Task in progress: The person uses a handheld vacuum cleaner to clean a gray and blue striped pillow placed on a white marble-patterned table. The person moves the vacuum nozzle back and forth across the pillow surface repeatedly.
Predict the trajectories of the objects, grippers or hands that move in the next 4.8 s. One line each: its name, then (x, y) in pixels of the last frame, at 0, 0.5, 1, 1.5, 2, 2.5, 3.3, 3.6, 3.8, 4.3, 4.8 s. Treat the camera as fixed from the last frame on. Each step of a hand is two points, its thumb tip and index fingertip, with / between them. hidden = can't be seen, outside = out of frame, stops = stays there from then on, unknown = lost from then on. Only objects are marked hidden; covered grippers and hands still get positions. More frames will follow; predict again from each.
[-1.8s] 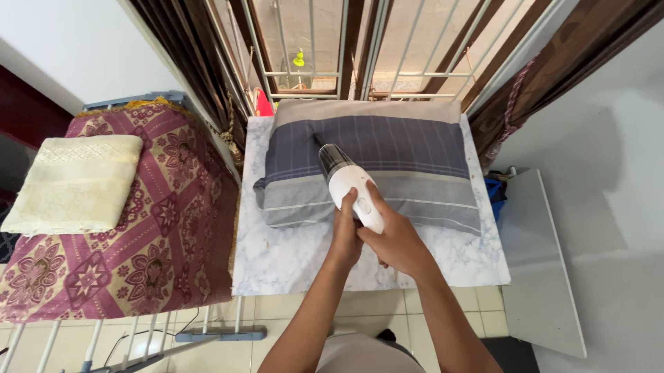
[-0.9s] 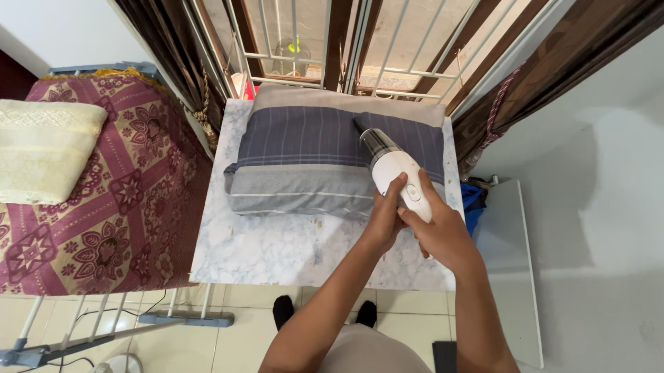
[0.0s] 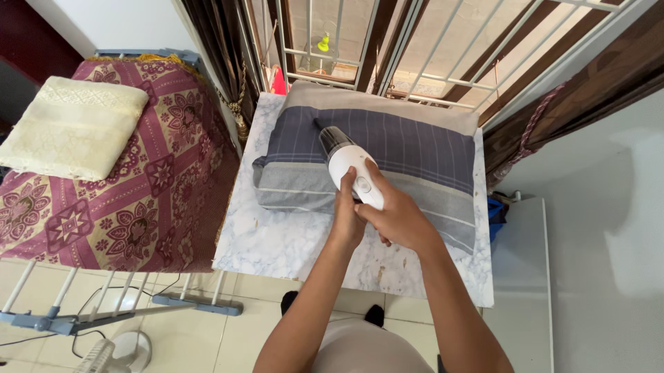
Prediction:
white handheld vacuum cleaner: (348, 166) (394, 161) (387, 152) (352, 145) (423, 155) (441, 160) (347, 116) (317, 96) (310, 97) (340, 109) (408, 136)
left hand: (351, 172)/(367, 170) (400, 164)/(406, 163) (392, 152)/(406, 158) (358, 148)/(366, 147) (434, 156)/(430, 164) (447, 163)/(454, 167) (355, 115)/(356, 129) (324, 95)/(336, 107) (316, 95)/(332, 111) (347, 107)/(346, 125) (418, 135)/(409, 148)
right hand: (361, 210)/(371, 161) (405, 202)/(423, 159) (397, 189)/(413, 148) (365, 183)/(379, 141) (437, 188)/(455, 155) (455, 197)/(468, 158) (359, 139)/(371, 108) (323, 113)/(338, 89) (314, 113)/(332, 90) (352, 128)/(367, 101) (422, 161)/(439, 130)

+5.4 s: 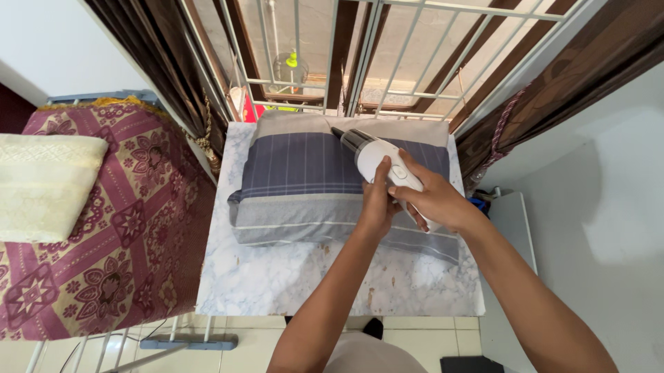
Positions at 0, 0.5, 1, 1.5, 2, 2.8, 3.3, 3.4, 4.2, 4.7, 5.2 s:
white handheld vacuum cleaner: (377, 161) (328, 155) (297, 131) (308, 140) (351, 170) (296, 131) (312, 141) (326, 147) (410, 170) (392, 164) (366, 163)
left hand: (385, 160)/(398, 165) (334, 154)/(352, 158) (297, 128)/(322, 137) (310, 139)/(327, 141) (356, 169)/(358, 173) (295, 132)/(319, 134) (315, 144)/(339, 146) (328, 148)/(347, 150) (417, 170)/(435, 177) (400, 161)/(419, 170) (375, 160)/(392, 165)
right hand: (396, 192)/(405, 152) (347, 183)/(352, 144) (307, 150)/(318, 118) (322, 162)/(331, 126) (367, 194)/(377, 153) (303, 153)/(315, 120) (325, 165)/(333, 130) (339, 171)/(348, 135) (419, 206)/(435, 159) (419, 203)/(418, 153) (391, 198)/(392, 150)

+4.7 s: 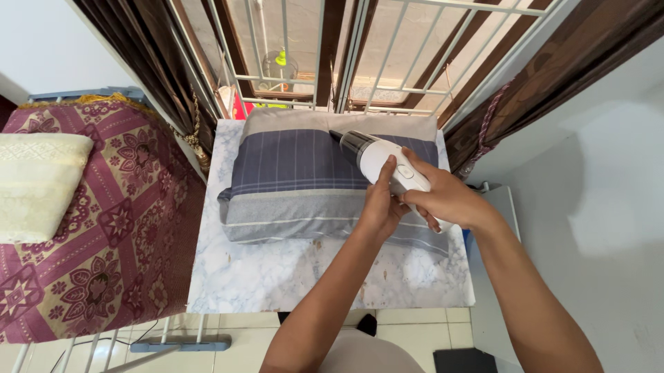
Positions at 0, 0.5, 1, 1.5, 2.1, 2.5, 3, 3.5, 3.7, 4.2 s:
white handheld vacuum cleaner: (381, 162) (355, 160) (303, 159) (276, 159) (351, 157) (383, 157) (351, 158) (311, 163) (327, 156) (381, 151)
left hand: (389, 158)/(408, 168) (364, 158)/(382, 162) (310, 156)/(328, 157) (279, 159)/(299, 158) (361, 157)/(357, 165) (390, 157)/(405, 164) (358, 155)/(370, 160) (318, 158)/(328, 161) (335, 152)/(336, 161) (392, 148)/(406, 158)
right hand: (408, 199)/(407, 150) (380, 195)/(380, 147) (329, 190)/(325, 144) (296, 187)/(296, 145) (374, 189)/(380, 146) (403, 193)/(411, 149) (380, 193)/(374, 144) (338, 190)/(333, 146) (350, 184)/(352, 143) (400, 181)/(406, 139)

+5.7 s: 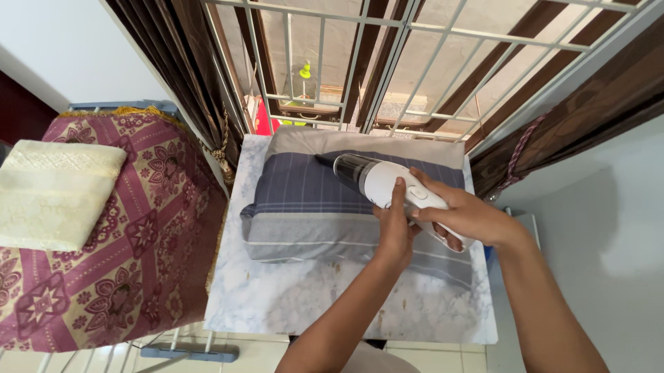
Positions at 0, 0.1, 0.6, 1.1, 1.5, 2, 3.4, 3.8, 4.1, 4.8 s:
white handheld vacuum cleaner: (387, 183) (387, 180) (335, 158) (310, 157) (342, 173) (333, 187) (355, 200) (322, 180) (307, 180) (371, 208)
left hand: (399, 184)/(385, 193) (398, 179)/(387, 189) (340, 155)/(355, 157) (308, 164)/(334, 167) (347, 175)/(369, 171) (337, 192)/(362, 187) (357, 211)/(364, 213) (320, 196)/(342, 189) (310, 200)/(327, 195) (335, 219)/(354, 211)
right hand: (416, 215)/(414, 170) (416, 207)/(415, 167) (357, 180)/(357, 144) (326, 178)/(328, 140) (366, 202)/(356, 156) (359, 222)/(336, 173) (385, 247)/(358, 200) (343, 212)/(325, 175) (325, 212)/(304, 175) (396, 257)/(370, 202)

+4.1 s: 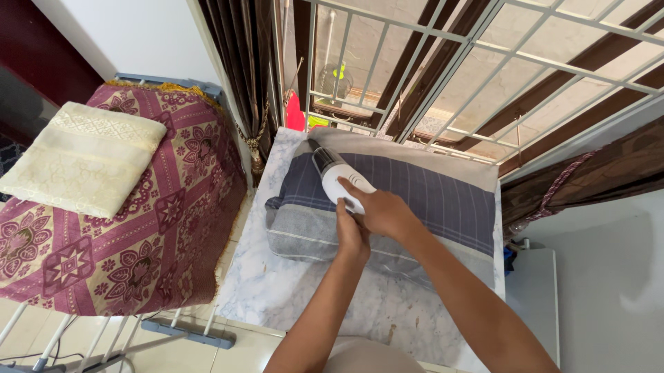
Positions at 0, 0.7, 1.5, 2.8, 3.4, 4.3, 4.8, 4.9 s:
white handheld vacuum cleaner: (340, 182) (403, 221) (348, 178) (346, 183) (391, 205) (384, 181) (364, 168) (371, 171)
left hand: (339, 203)/(355, 200) (362, 226)/(380, 220) (348, 219)/(364, 211) (352, 222)/(367, 212) (411, 226)/(415, 226) (402, 221)/(391, 222) (378, 219)/(374, 217) (381, 219)/(381, 216)
right hand: (356, 218)/(340, 178) (430, 277)/(409, 216) (356, 212)/(346, 167) (356, 215)/(352, 172) (417, 234)/(413, 195) (399, 198)/(406, 170) (374, 181)/(384, 156) (382, 185)/(392, 161)

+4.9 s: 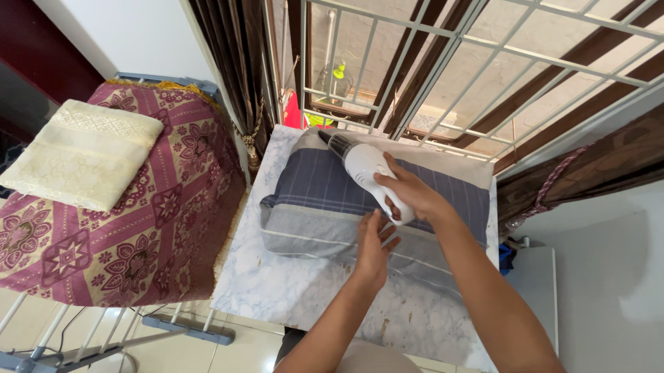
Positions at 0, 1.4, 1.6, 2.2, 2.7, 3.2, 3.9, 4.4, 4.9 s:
white handheld vacuum cleaner: (365, 165) (354, 171) (364, 179) (397, 210) (351, 168) (388, 208) (348, 184) (390, 199) (460, 224)
left hand: (375, 213)/(376, 211) (371, 211)/(383, 219) (375, 217)/(385, 219) (389, 232)/(401, 231) (362, 226)/(368, 223) (373, 232)/(375, 227) (363, 221)/(362, 217) (394, 215)/(385, 209) (468, 233)/(483, 243)
right hand: (376, 179)/(386, 155) (361, 186)/(374, 162) (376, 194)/(387, 169) (420, 234)/(425, 206) (360, 182)/(372, 159) (406, 229)/(416, 201) (356, 204)/(365, 173) (407, 219)/(415, 192) (474, 253)/(491, 225)

